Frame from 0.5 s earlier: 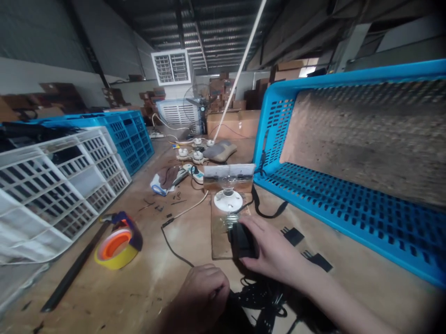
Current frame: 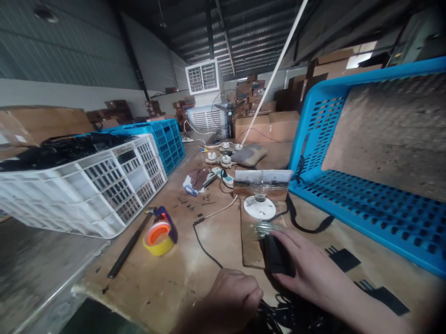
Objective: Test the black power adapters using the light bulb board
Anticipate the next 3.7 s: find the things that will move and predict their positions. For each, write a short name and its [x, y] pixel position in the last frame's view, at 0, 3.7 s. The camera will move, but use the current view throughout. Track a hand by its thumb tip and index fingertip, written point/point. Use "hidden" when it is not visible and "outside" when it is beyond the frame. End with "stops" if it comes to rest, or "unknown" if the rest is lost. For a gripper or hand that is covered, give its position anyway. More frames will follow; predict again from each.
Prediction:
black test lead with connector: [208, 255] [209, 241]
left hand: [254, 293]/[251, 304] [162, 206]/[162, 204]
right hand: [284, 267]/[269, 234] [206, 300]/[198, 262]

